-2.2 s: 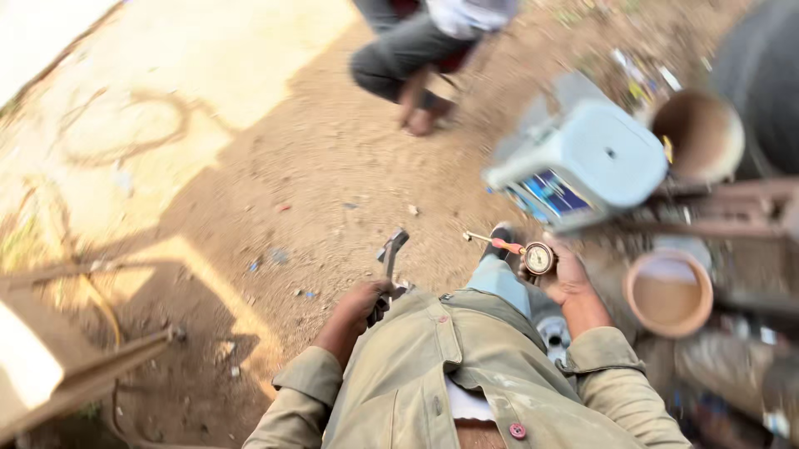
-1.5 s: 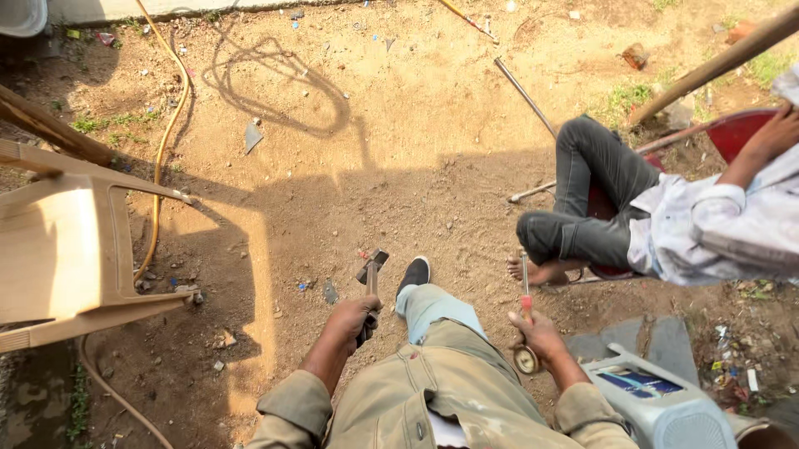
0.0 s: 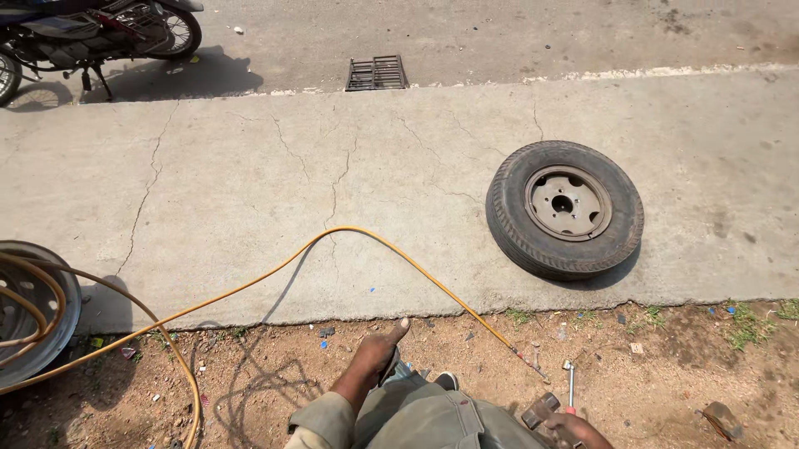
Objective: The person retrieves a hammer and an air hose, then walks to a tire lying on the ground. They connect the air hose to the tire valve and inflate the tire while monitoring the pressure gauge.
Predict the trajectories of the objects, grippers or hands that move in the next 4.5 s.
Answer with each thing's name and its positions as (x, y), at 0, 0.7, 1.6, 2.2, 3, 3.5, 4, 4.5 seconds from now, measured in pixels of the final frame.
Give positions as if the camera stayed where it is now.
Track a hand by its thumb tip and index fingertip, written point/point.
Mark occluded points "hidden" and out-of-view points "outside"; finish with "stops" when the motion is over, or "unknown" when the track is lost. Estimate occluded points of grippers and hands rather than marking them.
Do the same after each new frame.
metal-handled hammer: (547, 420) (525, 256) (578, 137) (566, 141) (524, 175) (529, 180) stops
tire pressure gauge with red grip: (571, 402) (542, 274) (577, 147) (563, 144) (523, 200) (550, 190) (565, 172) (560, 174)
small dark rubber patch: (388, 363) (429, 131) (547, 124) (538, 119) (527, 132) (556, 166) (576, 182) (604, 243)
left hand: (407, 327)/(393, 359) (433, 121)/(433, 126) (555, 122)/(543, 130) (545, 116)/(533, 124) (524, 128)/(524, 133) (555, 165)/(551, 170) (571, 176)/(573, 182) (565, 179)/(565, 184)
right hand: (539, 395)/(544, 401) (522, 276)/(528, 285) (566, 141)/(566, 146) (559, 140)/(556, 147) (527, 202)/(527, 206) (548, 188)/(548, 193) (578, 190)/(573, 193) (604, 249)/(608, 246)

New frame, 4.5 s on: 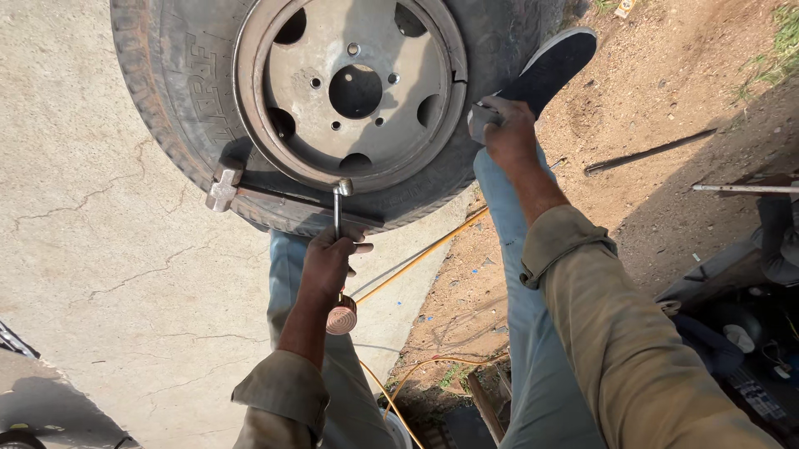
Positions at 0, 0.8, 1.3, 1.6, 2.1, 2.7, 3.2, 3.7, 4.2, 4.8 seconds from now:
tire pressure gauge with red grip: (340, 256) (375, 225) (365, 230) (344, 251) (230, 312) (338, 261) (412, 251) hidden hidden hidden
small dark rubber patch: (483, 121) (473, 65) (471, 69) (468, 79) stops
yellow air hose with nozzle: (424, 252) (424, 252) (424, 252) (424, 252) (424, 252) (424, 252) (424, 252) (424, 252) (424, 252) (444, 255)
left hand: (349, 241)/(360, 236) (382, 221)/(393, 218) (373, 228)/(383, 224) (353, 243)/(362, 238) (231, 283)/(245, 279) (222, 163)/(153, 147) (223, 110)/(95, 105) (227, 98)/(112, 88) (268, 144)/(209, 109) (351, 218)/(353, 185)
right hand: (490, 121)/(485, 97) (473, 67)/(470, 56) (471, 71)/(472, 64) (477, 105)/(478, 96) (283, 291)/(280, 284) (328, 276)/(322, 269) (389, 250)/(397, 257) (370, 265)/(369, 268) (369, 245)/(371, 245) (426, 233)/(437, 242)

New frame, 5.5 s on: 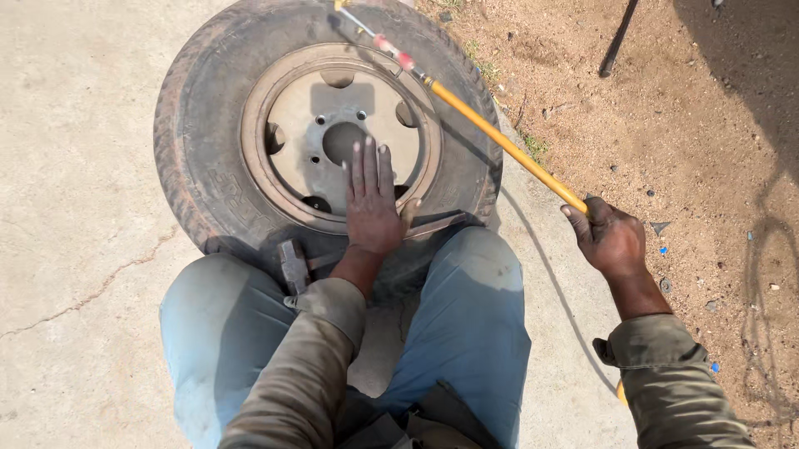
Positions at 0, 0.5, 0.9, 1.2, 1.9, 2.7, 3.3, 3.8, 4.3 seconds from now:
yellow air hose with nozzle: (531, 165) (461, 76) (520, 95) (541, 101) (527, 124) (535, 142) (529, 137) (524, 112) (526, 116)
left hand: (417, 201)/(380, 146) (307, 167)/(285, 175) (360, 185)/(357, 183) (324, 179)/(317, 184) (328, 192)/(319, 212) (341, 199)/(330, 204) (335, 198)/(327, 210) (335, 198)/(329, 205) (336, 197)/(332, 201)
right hand: (564, 210)/(586, 213) (507, 65)/(519, 97) (411, 80)/(405, 131) (431, 79)/(420, 122) (409, 95)/(401, 137) (388, 117)/(388, 155) (385, 120)/(389, 153) (370, 112)/(381, 144) (370, 118)/(381, 148)

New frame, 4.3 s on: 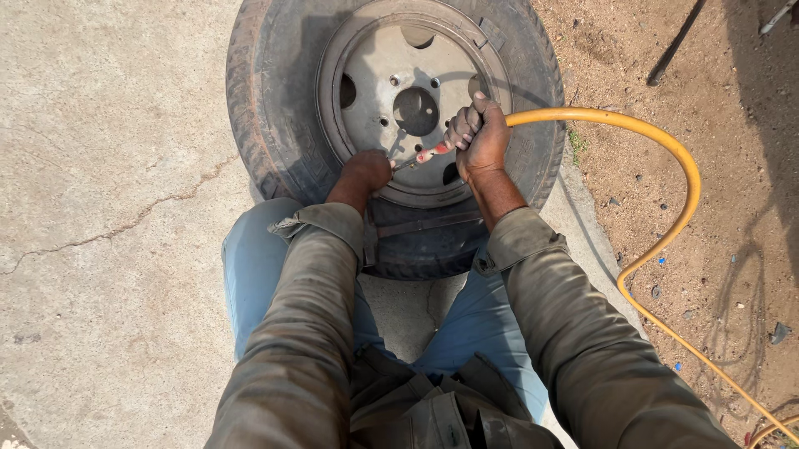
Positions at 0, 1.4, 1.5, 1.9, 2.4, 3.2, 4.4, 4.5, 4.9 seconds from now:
yellow air hose with nozzle: (618, 120) (628, 133) (629, 130) (634, 127) (623, 141) (619, 133) (621, 115) stops
right hand: (482, 95)/(485, 129) (485, 102)/(483, 128) (485, 101)/(482, 122) (490, 101)/(484, 122) (499, 106)/(493, 130) (491, 100)/(482, 118) (484, 92)/(475, 112) stops

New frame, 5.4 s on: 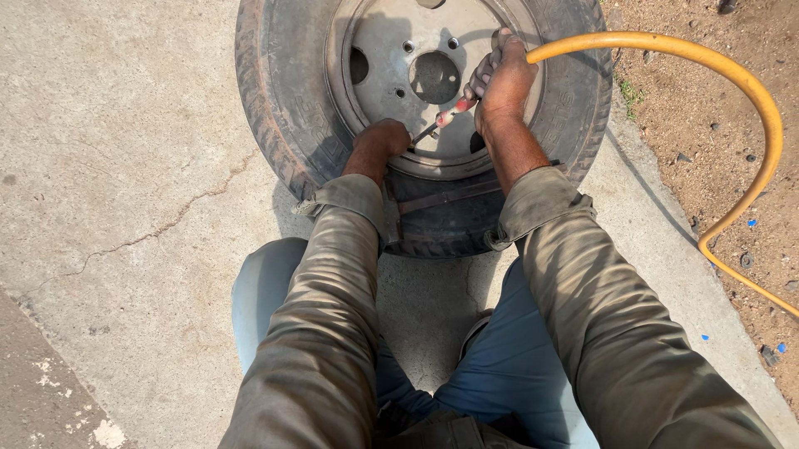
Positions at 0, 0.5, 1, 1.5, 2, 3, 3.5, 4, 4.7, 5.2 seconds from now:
yellow air hose with nozzle: (674, 45) (674, 43) (670, 57) (672, 58) (670, 56) (672, 59) (671, 61) (672, 60) (655, 63) (658, 74)
left hand: (407, 136)/(398, 138) (407, 136)/(397, 139) (407, 136)/(397, 139) (408, 135)/(398, 139) (409, 135)/(398, 139) (407, 135)/(398, 137) (403, 135)/(398, 134) (400, 136)/(398, 135) (403, 139)/(398, 140) (389, 139)/(391, 131)
right hand: (509, 34)/(499, 61) (512, 34)/(499, 56) (519, 39)/(509, 63) (518, 38)/(508, 65) (518, 38)/(505, 61) (516, 38)/(506, 66) (517, 39)/(507, 65) (515, 38)/(505, 63) (471, 58)/(470, 93) (458, 60)/(455, 93)

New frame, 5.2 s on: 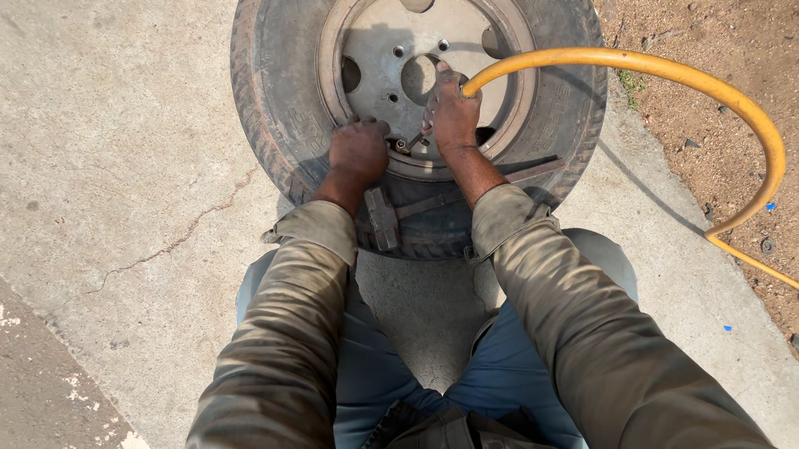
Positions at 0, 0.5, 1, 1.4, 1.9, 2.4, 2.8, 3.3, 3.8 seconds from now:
yellow air hose with nozzle: (643, 62) (646, 66) (646, 73) (642, 69) (638, 72) (636, 67) (634, 66) (578, 55) (502, 74)
left hand: (383, 144)/(386, 136) (386, 177)/(404, 141) (385, 173)/(403, 143) (387, 174)/(405, 142) (383, 176)/(402, 144) (379, 168)/(389, 146) outside outside unknown
right hand: (443, 63)/(443, 95) (446, 68)/(442, 93) (460, 67)/(457, 96) (463, 68)/(464, 98) (461, 66)/(459, 96) (448, 64)/(445, 92) (450, 63)/(447, 93) (457, 75)/(445, 94) (472, 58)/(455, 82)

